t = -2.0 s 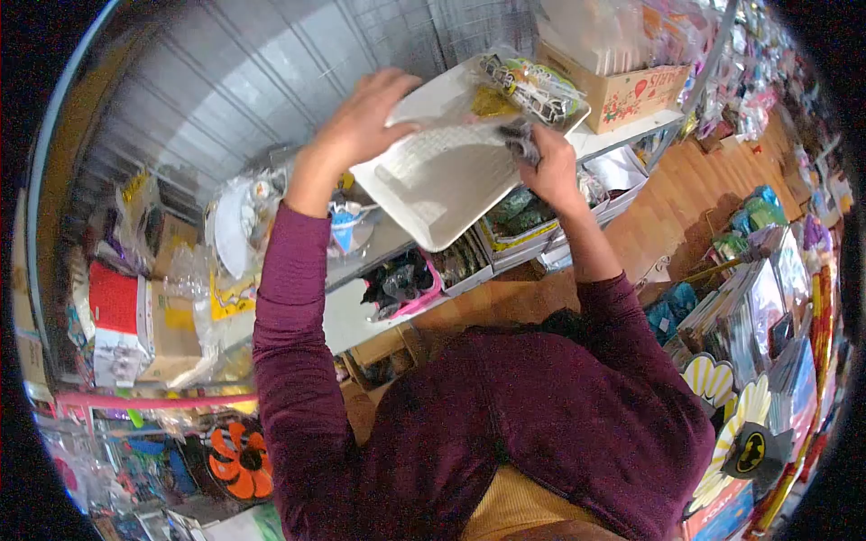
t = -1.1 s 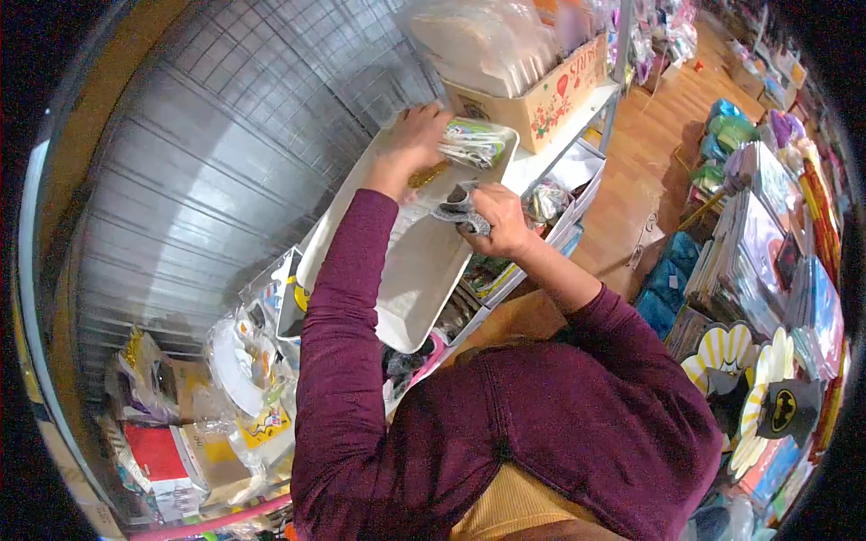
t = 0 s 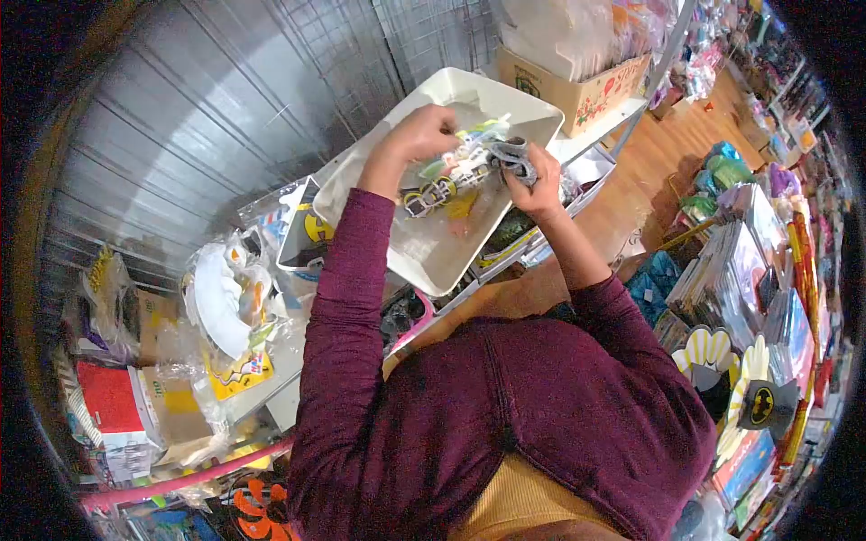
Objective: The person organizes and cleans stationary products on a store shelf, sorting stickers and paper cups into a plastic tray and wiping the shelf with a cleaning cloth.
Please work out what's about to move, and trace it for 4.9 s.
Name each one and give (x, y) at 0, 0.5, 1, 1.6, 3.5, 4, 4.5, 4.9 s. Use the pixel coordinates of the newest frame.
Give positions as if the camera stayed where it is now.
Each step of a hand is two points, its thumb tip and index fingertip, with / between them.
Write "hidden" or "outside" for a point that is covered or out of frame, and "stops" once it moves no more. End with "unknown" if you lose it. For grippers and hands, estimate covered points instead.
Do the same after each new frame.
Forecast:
white plastic tray: (440, 179) (432, 185) (427, 184) (432, 189) (391, 234) stops
grey cleaning cloth: (513, 160) (520, 159) (521, 160) (520, 160) (498, 137) (397, 253) (478, 211) (557, 172)
packet of colourful lion cake toppers: (460, 149) (453, 151) (452, 190) (420, 129) (359, 208) (322, 205) (297, 255) (312, 281)
packet of black-and-white cake toppers: (440, 189) (437, 189) (436, 223) (431, 209) stops
left hand: (456, 143)/(449, 134) (451, 128)/(451, 128) (464, 157)/(465, 150) (414, 118)/(415, 112) (361, 192)/(379, 178) (309, 206)/(318, 197) (264, 246)/(245, 242) (398, 197)/(367, 176)
right hand: (507, 174)/(519, 157) (512, 171)/(523, 159) (509, 167)/(513, 150) (511, 166)/(517, 150) (508, 135)/(512, 101) (404, 284)/(395, 265) (496, 198)/(496, 172) (578, 160)/(582, 135)

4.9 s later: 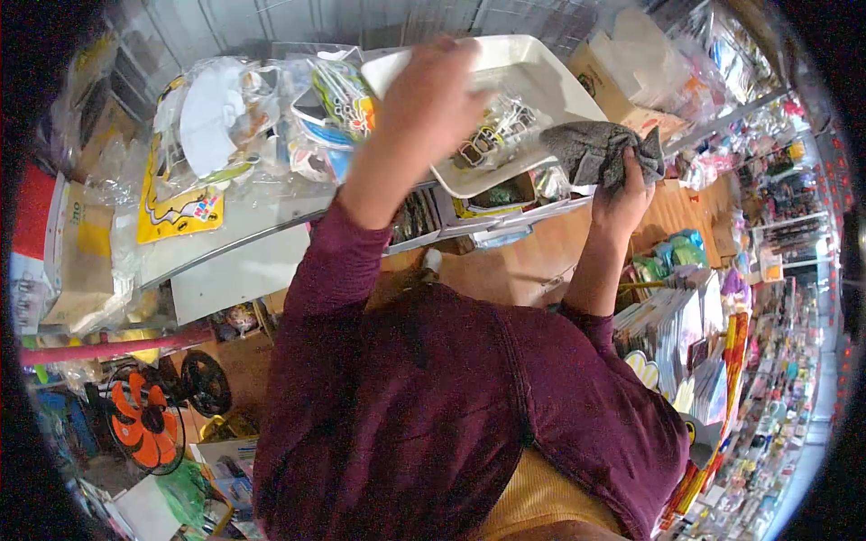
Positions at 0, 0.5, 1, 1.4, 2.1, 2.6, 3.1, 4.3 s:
grey cleaning cloth: (604, 153) (616, 147) (632, 140) (533, 89) (530, 91) (540, 138) (603, 161) (601, 178)
packet of black-and-white cake toppers: (495, 131) (520, 121) (525, 77) (558, 33) (516, 47) (293, 62) (365, 68) (343, 62)
left hand: (491, 87)/(470, 55) (480, 139)/(479, 128) (515, 89)/(504, 70) (501, 114)/(510, 81) (476, 112)/(470, 84) (298, 83)/(263, 65) (366, 80)/(337, 47) (388, 97)/(373, 87)

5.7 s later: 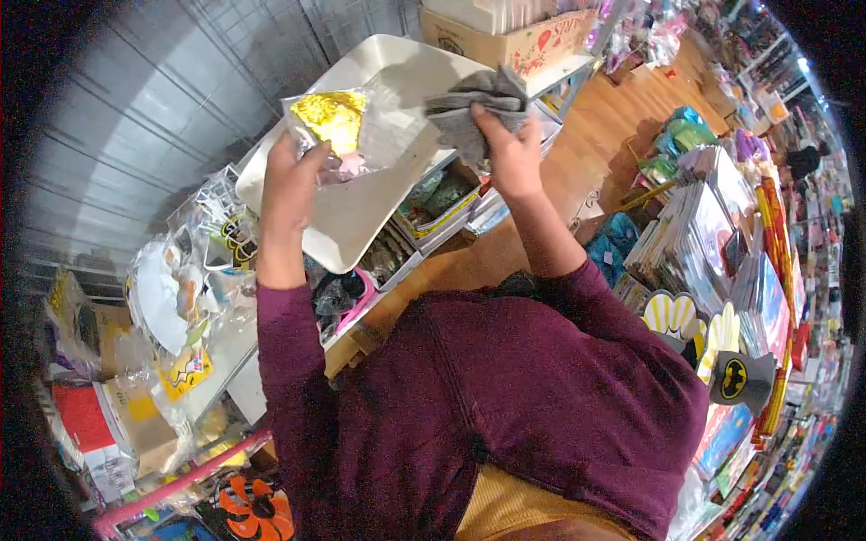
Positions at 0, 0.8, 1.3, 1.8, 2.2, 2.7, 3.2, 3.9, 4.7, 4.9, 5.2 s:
white plastic tray: (376, 149) (376, 149) (376, 149) (376, 149) (376, 149) (376, 149) (361, 141) (400, 95) (709, 166) (704, 141) (628, 130)
grey cleaning cloth: (479, 108) (380, 147) (431, 134) (453, 92) (362, 213) (394, 233) (378, 224) (570, 155) (740, 255) (734, 238) (672, 200)
gold party hat in clear bag: (332, 122) (328, 153) (353, 174) (370, 184) (290, 249) (212, 202) (206, 230) (205, 219) stops
left hand: (333, 146)/(335, 124) (381, 193)/(369, 165) (398, 219)/(381, 182) (387, 247)/(369, 214) (358, 219)/(312, 188) (187, 248)/(175, 246) (196, 261)/(160, 271) (252, 236)/(237, 213) (255, 232)/(245, 205) stops
right hand: (473, 110)/(475, 94) (391, 198)/(381, 140) (413, 179)/(413, 122) (443, 108)/(424, 94) (362, 265)/(346, 211) (405, 269)/(387, 226) (401, 220)/(375, 204) (502, 146)/(526, 101) (760, 255)/(760, 238) (746, 233)/(746, 217) (697, 198)/(694, 188)

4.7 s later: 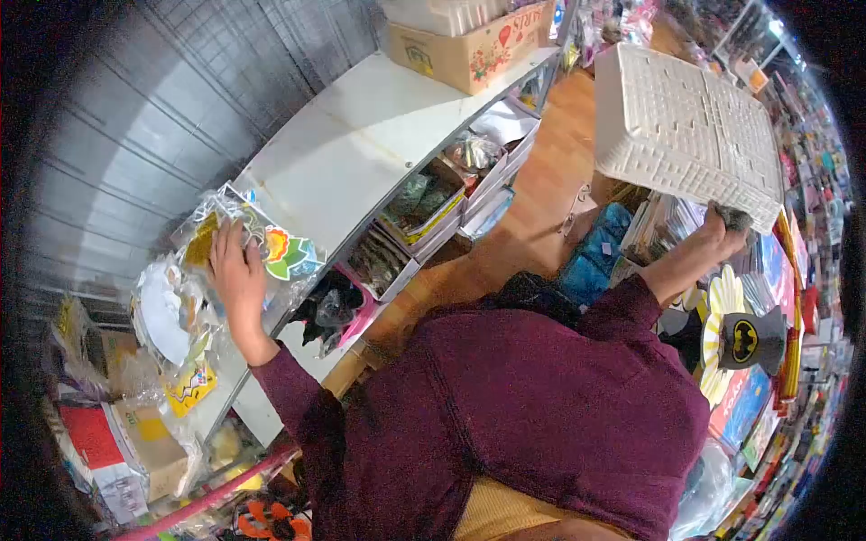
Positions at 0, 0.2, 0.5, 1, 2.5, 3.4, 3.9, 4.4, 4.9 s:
white plastic tray: (687, 135) (680, 112) (604, 115) (665, 98) (299, 217) (327, 203) (333, 190) (321, 190) (327, 185)
grey cleaning cloth: (732, 216) (723, 201) (656, 174) (730, 188) (400, 163) (387, 207) (366, 283) (408, 122) (258, 210)
left hand: (249, 245)/(238, 221) (249, 245)/(237, 221) (249, 244)/(237, 222) (252, 236)/(235, 213) (264, 283)/(256, 261) (316, 301)/(289, 289) (308, 284)/(275, 269) (284, 281)/(269, 269) (286, 279)/(271, 268)
right hand: (752, 213)/(749, 196) (735, 194)/(732, 178) (680, 168)/(676, 158) (747, 177)/(742, 160) (404, 187)/(399, 156) (413, 225)/(400, 212) (399, 306)/(382, 295) (422, 140)/(417, 120) (290, 231)/(268, 225)

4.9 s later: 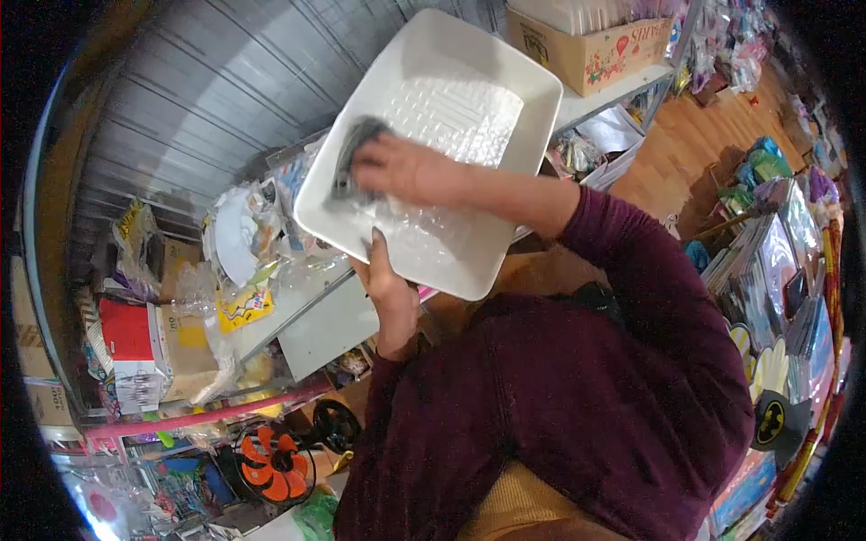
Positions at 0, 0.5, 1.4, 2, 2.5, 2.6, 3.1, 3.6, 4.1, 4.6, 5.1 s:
white plastic tray: (433, 151) (431, 159) (418, 174) (409, 169) (412, 168) (405, 170) (421, 166) (439, 165) (417, 163) (546, 74) (496, 138)
grey cleaning cloth: (357, 160) (405, 66) (449, 35) (492, 120) (439, 270) (453, 276) (366, 195) (488, 201) (562, 233) (586, 223) (609, 212)
left hand: (371, 230)/(357, 216) (393, 244)/(366, 227) (394, 270)/(347, 244) (380, 256)/(340, 237) (367, 255)/(336, 238) (360, 252)/(333, 234) (369, 251)/(337, 231) (378, 249)/(363, 228) (381, 253)/(380, 234) (353, 259)/(318, 232) (338, 222)/(328, 214)
right hand: (385, 186)/(365, 176) (403, 86)/(410, 66) (457, 50)/(445, 35) (495, 134)/(501, 123) (457, 291)/(452, 275) (479, 294)/(470, 277) (397, 217)/(377, 192) (506, 220)/(502, 198) (549, 203)/(542, 184) (609, 175)/(591, 161) (599, 176)/(581, 164)

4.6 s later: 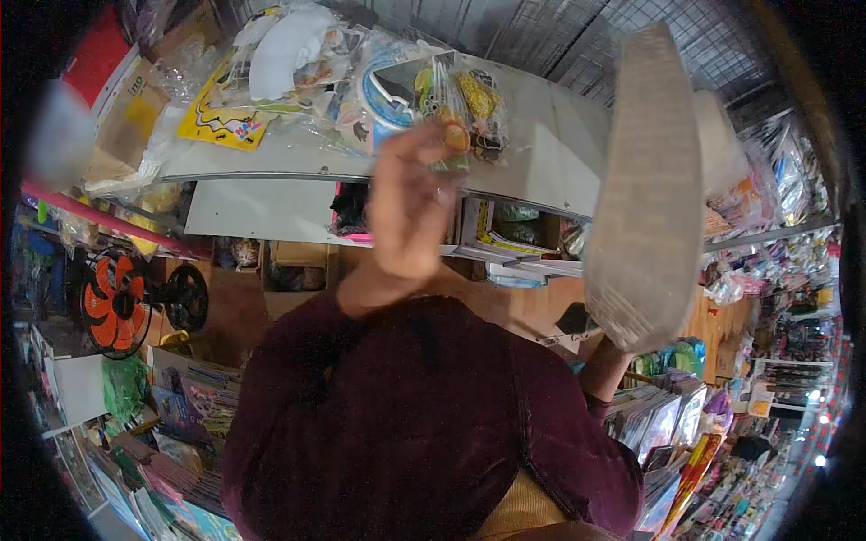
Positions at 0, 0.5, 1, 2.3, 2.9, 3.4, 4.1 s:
white plastic tray: (647, 189) (573, 190) (551, 195) (558, 202) (554, 205) (567, 231) (556, 219)
grey cleaning cloth: (579, 303) (597, 308) (613, 314) (612, 319) (606, 328) (605, 320) (601, 319)
packet of colourful lion cake toppers: (447, 119) (447, 119) (458, 119) (562, 231) stops
packet of black-and-white cake toppers: (487, 128) (487, 128) (487, 128) (487, 128) (490, 133) (508, 58) (589, 224)
gold party hat in clear bag: (476, 95) (476, 95) (476, 95) (484, 103) (475, 105) (480, 32) (573, 236)
left hand: (445, 185)/(429, 128) (423, 132)/(404, 113) (453, 147)/(428, 97) (479, 102)/(511, 86) (476, 103)/(498, 89) (470, 28)/(487, 9) (586, 192)/(583, 159)
right hand: (625, 287)/(614, 265) (621, 283)/(607, 261) (607, 277)/(602, 261) (609, 283)/(607, 265) (604, 291)/(598, 282) (604, 289)/(605, 282) (601, 283)/(596, 277)

